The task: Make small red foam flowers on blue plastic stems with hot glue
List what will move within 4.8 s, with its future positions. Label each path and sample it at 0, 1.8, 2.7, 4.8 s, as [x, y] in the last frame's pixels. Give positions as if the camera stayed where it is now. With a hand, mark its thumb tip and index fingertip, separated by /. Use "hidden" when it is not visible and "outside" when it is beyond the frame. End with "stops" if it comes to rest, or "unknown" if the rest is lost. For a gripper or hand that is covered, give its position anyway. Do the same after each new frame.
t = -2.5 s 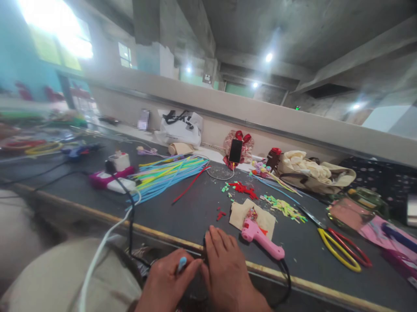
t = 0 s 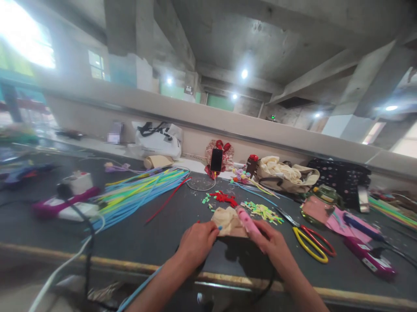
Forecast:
pink hot glue gun: [250, 226] [218, 226] [216, 208] [231, 214]
blue stem with looped tip: [158, 272] [165, 252] [196, 233] [199, 266]
left hand: [216, 231]/[217, 239] [176, 220]/[177, 220] [197, 234]/[198, 241] [180, 279]/[173, 298]
right hand: [251, 233]/[246, 226] [206, 243]/[207, 231] [200, 220]/[204, 220] [214, 227]/[215, 223]

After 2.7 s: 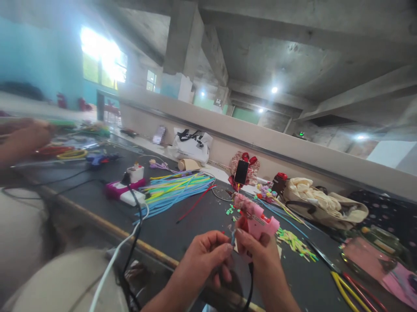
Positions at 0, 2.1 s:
pink hot glue gun: [257, 223] [268, 233]
blue stem with looped tip: [232, 243] [231, 279]
left hand: [233, 244]/[232, 252] [210, 286]/[203, 304]
right hand: [238, 231]/[239, 232] [248, 242]/[247, 238]

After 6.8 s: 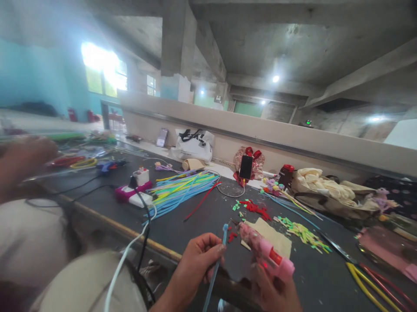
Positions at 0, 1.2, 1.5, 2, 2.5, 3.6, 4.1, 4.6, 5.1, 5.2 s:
pink hot glue gun: [268, 255] [280, 261] [293, 269] stops
blue stem with looped tip: [217, 263] [214, 258] [205, 260] [199, 256] [220, 244] [232, 249] [234, 249] [235, 248] [235, 245] [234, 248]
small red foam piece: hidden hidden hidden hidden [244, 224] [250, 234] [245, 238] stops
left hand: [226, 245]/[223, 251] [226, 222]/[223, 226] [224, 224]/[222, 228] [222, 226]/[220, 226] [236, 226]/[234, 227] [246, 240]/[240, 241] [247, 242]/[241, 240] [246, 245]/[238, 241] [242, 244]/[232, 239] [243, 244]/[233, 239]
right hand: [251, 266]/[249, 260] [278, 250]/[273, 246] [239, 226]/[236, 229] [232, 224]/[229, 226] [246, 232]/[244, 226] [255, 237]/[252, 236] [248, 250]/[247, 245] [243, 248]/[242, 243] stops

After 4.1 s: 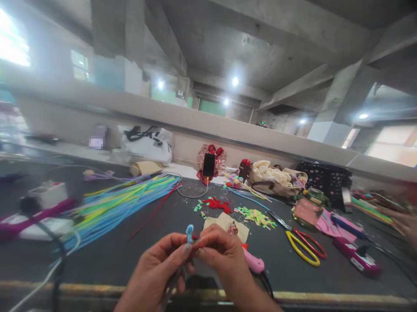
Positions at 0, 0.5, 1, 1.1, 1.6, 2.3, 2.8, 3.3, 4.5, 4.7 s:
blue stem with looped tip: [184, 258] [185, 257] [187, 253] [186, 257] [185, 256] [189, 245] [190, 248] [184, 266] [208, 248] [210, 250]
small red foam piece: [196, 242] [196, 238] [195, 239] [196, 240] [195, 249] [195, 237] [197, 237] [196, 238] [218, 240] [218, 245]
left hand: [198, 245]/[193, 246] [198, 249]/[191, 247] [194, 249]/[185, 247] [196, 249]/[186, 247] [195, 248]/[187, 246] [196, 250]/[185, 246] [198, 251]/[187, 247] [198, 248]/[189, 243] [208, 249]/[209, 251] [210, 252]/[211, 257]
right hand: [199, 255]/[197, 249] [194, 253]/[193, 249] [196, 253]/[194, 249] [196, 251]/[195, 250] [194, 247]/[199, 252] [196, 245]/[195, 251] [197, 249]/[198, 252] [198, 253]/[197, 252] [223, 237]/[222, 240] [223, 242]/[220, 246]

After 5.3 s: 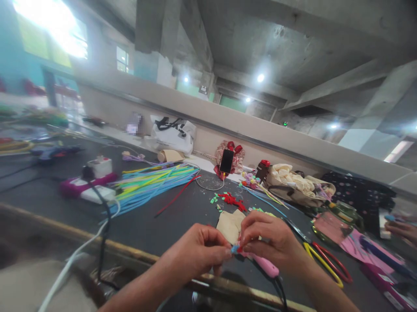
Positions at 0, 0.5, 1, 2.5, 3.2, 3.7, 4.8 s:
blue stem with looped tip: [233, 251] [232, 252] [230, 249] [209, 248] [210, 248] [205, 249] [204, 225]
small red foam piece: [240, 250] [238, 251] [234, 248] [224, 230] [226, 235] [219, 227] [204, 206]
left hand: [230, 254]/[231, 260] [233, 255]/[232, 259] [233, 250]/[231, 256] [219, 235]/[218, 248] [220, 239]/[215, 253] [220, 230]/[216, 243] [205, 220]/[201, 205]
right hand: [243, 247]/[241, 251] [240, 247]/[240, 252] [237, 245]/[239, 246] [227, 247]/[223, 227] [227, 244]/[221, 235] [239, 220]/[230, 207] [200, 231]/[198, 243]

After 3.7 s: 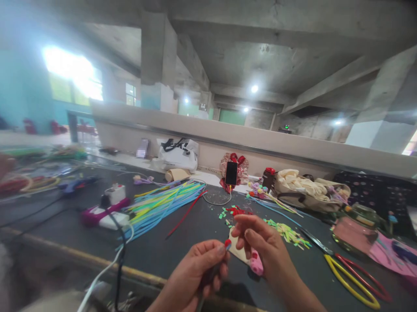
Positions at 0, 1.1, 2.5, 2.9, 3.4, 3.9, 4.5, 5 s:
blue stem with looped tip: [215, 268] [212, 243] [216, 242] [212, 244] [226, 246] [231, 255] [223, 248] [195, 262]
small red foam piece: [227, 244] [211, 223] [215, 224] [211, 230] [232, 243] [236, 253] [226, 243] [196, 229]
left hand: [228, 247]/[226, 261] [212, 237]/[208, 222] [208, 231]/[207, 225] [215, 242]/[218, 242] [225, 255]/[228, 264] [229, 264]/[231, 273] [225, 255]/[226, 265] [201, 239]/[205, 238]
right hand: [246, 235]/[235, 222] [209, 250]/[209, 262] [214, 249]/[210, 263] [211, 257]/[206, 267] [235, 254]/[229, 235] [233, 258]/[229, 252] [234, 258]/[229, 233] [203, 261]/[198, 267]

